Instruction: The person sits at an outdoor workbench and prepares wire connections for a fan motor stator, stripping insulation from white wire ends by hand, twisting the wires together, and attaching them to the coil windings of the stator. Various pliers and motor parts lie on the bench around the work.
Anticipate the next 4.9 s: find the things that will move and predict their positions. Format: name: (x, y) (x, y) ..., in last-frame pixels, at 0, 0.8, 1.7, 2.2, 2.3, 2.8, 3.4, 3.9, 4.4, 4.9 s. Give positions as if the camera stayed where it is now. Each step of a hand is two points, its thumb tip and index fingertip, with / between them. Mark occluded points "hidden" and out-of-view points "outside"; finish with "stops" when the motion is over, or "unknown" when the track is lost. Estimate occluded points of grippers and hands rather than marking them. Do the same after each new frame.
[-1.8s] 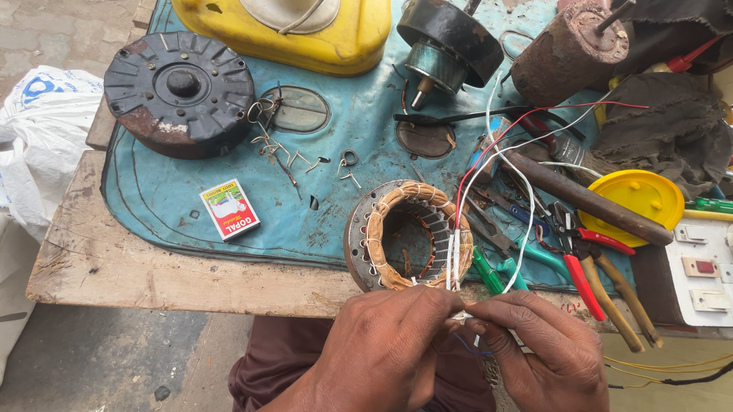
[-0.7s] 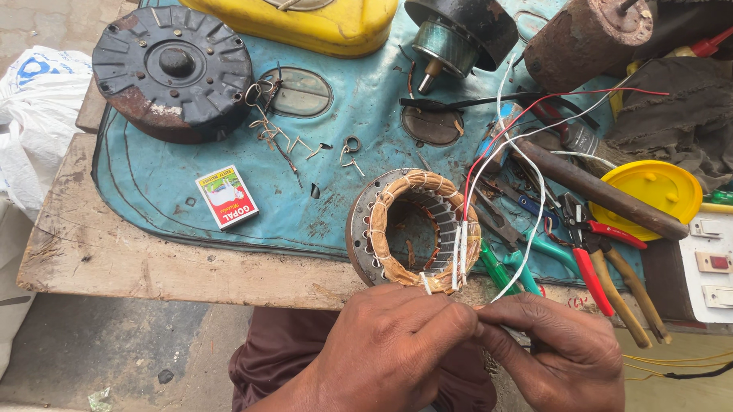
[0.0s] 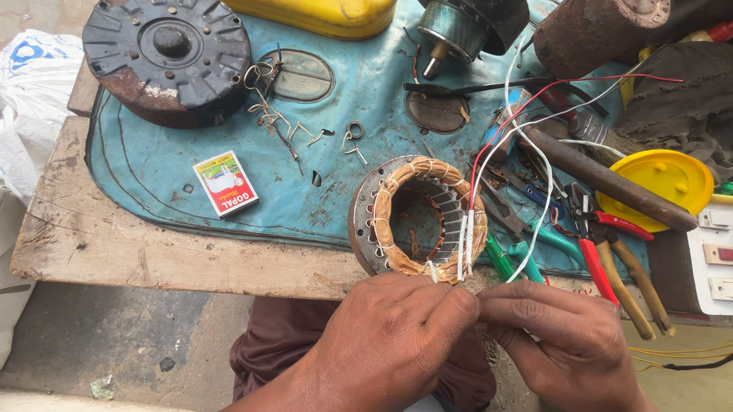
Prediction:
white sleeved wire end: (476, 307) (474, 300) (493, 297) (493, 299) (485, 299) (489, 295) (483, 306) (482, 311) (488, 315) hidden
left hand: (457, 333)/(455, 318) (439, 345)/(450, 311) (436, 303)/(447, 283) (452, 314)/(458, 288) (451, 320)/(456, 293) (460, 330)/(461, 298) (452, 327)/(460, 294) (446, 337)/(457, 293) (449, 342)/(458, 307) (456, 347)/(458, 318)
right hand: (485, 328)/(482, 305) (475, 316)/(478, 293) (484, 306)/(478, 289) (491, 317)/(501, 282) (491, 313)/(503, 288) (504, 304)/(505, 284) (496, 308)/(495, 285) (493, 318)/(494, 292) (514, 335)/(505, 311) (501, 334)/(505, 321)

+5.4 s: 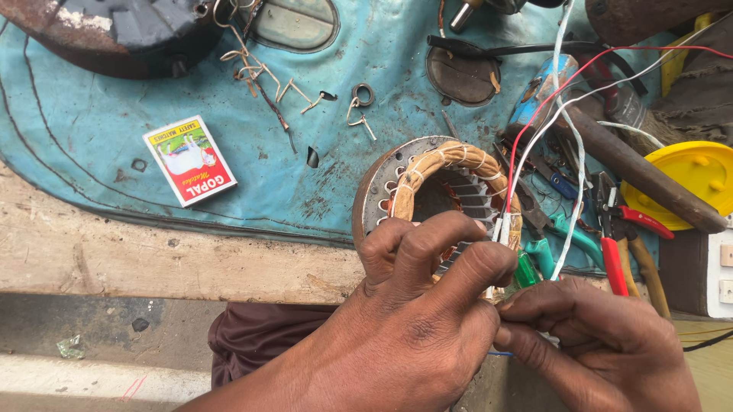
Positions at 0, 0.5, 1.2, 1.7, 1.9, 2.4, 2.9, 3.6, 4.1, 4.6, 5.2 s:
left hand: (468, 348)/(463, 319) (458, 341)/(462, 308) (457, 358)/(473, 329) (455, 357)/(471, 325) (462, 353)/(469, 324) (447, 358)/(455, 333) (451, 352)/(464, 326) (439, 357)/(448, 319) (436, 344)/(452, 308) (438, 344)/(449, 315) (438, 338)/(453, 306)
right hand: (508, 341)/(511, 318) (494, 326)/(504, 308) (497, 333)/(511, 303) (500, 337)/(507, 309) (498, 339)/(500, 312) (517, 330)/(519, 308) (510, 329)/(512, 304) (534, 330)/(539, 305) (526, 329)/(542, 299) (523, 325)/(534, 305) (523, 318)/(537, 298)

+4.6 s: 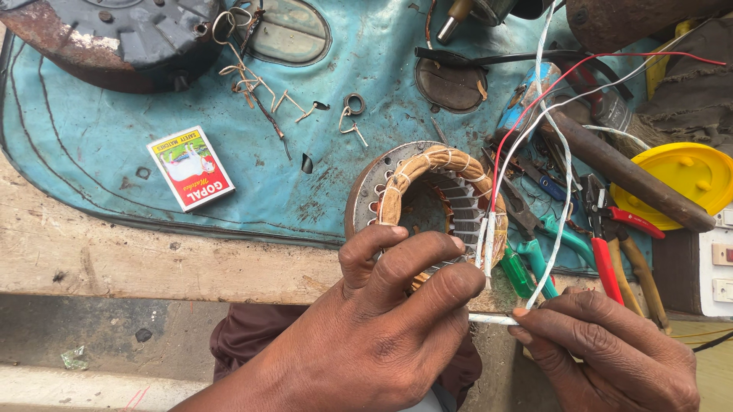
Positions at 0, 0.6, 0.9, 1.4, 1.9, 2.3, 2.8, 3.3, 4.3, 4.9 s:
white sleeved wire end: (494, 319) (491, 316) (491, 316) (487, 317) (487, 316) (486, 316) (484, 316) (449, 298) (433, 248) (431, 241)
left hand: (433, 346)/(443, 317) (433, 340)/(447, 308) (433, 341)/(447, 310) (433, 341)/(447, 310) (431, 341)/(448, 309) (429, 340)/(446, 309) (427, 346)/(443, 312) (436, 328)/(452, 277) (401, 264)/(422, 252) (416, 279)/(427, 244)
right hand: (518, 328)/(528, 307) (518, 321)/(530, 301) (514, 325)/(526, 301) (508, 326)/(522, 302) (508, 328)/(518, 302) (508, 331)/(516, 302) (506, 328)/(516, 302) (475, 311)/(474, 284) (434, 252)/(445, 235) (431, 250)/(441, 230)

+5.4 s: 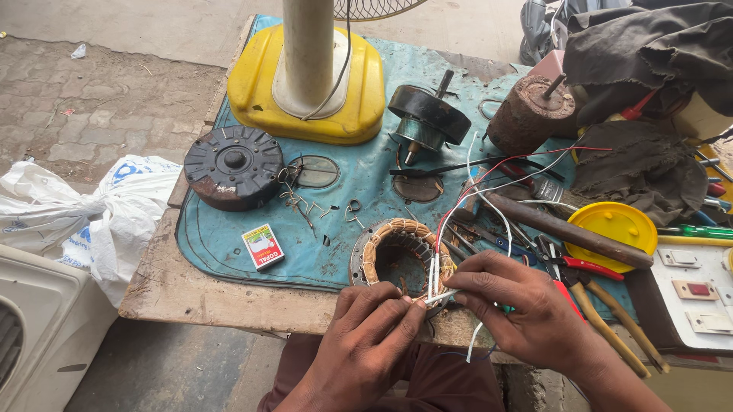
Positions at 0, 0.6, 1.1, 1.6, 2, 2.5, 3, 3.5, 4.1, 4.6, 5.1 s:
white sleeved wire end: (440, 298) (433, 299) (431, 300) (436, 305) (444, 301) (453, 296) (453, 294) (449, 294) (437, 297) (427, 300) (415, 300)
bundle of colored lead wires: (495, 173) (497, 173) (498, 180) (500, 185) (501, 186) (527, 184) (543, 235) (524, 210) (534, 186) (528, 191) (531, 185)
left hand: (409, 337)/(422, 304) (412, 338)/(425, 304) (442, 329)/(427, 308) (437, 323)/(429, 308) (438, 329)/(431, 304) (451, 314)/(438, 307) (454, 314)/(441, 305) (449, 314)/(439, 304) (441, 312)/(436, 294) (409, 337)/(421, 294) (397, 329)/(397, 321)
right hand: (465, 305)/(444, 285) (473, 304)/(433, 287) (469, 308)/(439, 287) (469, 311)/(445, 295) (476, 317)/(444, 295) (489, 291)/(463, 273) (591, 209)/(562, 205) (560, 187)/(533, 170) (464, 304)/(440, 295) (445, 308)/(437, 299) (436, 306)/(428, 294)

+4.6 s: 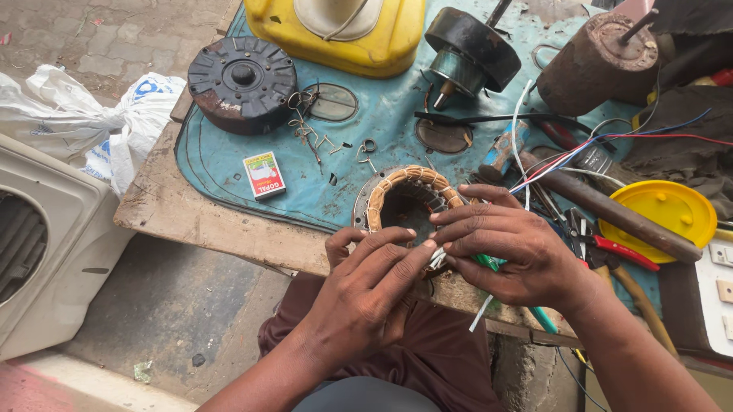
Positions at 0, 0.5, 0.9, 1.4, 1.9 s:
white sleeved wire end: (438, 255) (425, 253) (417, 255) (416, 259) (402, 256)
left hand: (412, 290)/(432, 247) (401, 279)/(402, 271) (394, 258)/(407, 257) (400, 265)/(401, 261) (421, 305)/(407, 259)
right hand: (456, 267)/(448, 256) (446, 262)/(440, 249) (441, 265)/(425, 248) (426, 267)/(416, 245) (424, 272)/(416, 256)

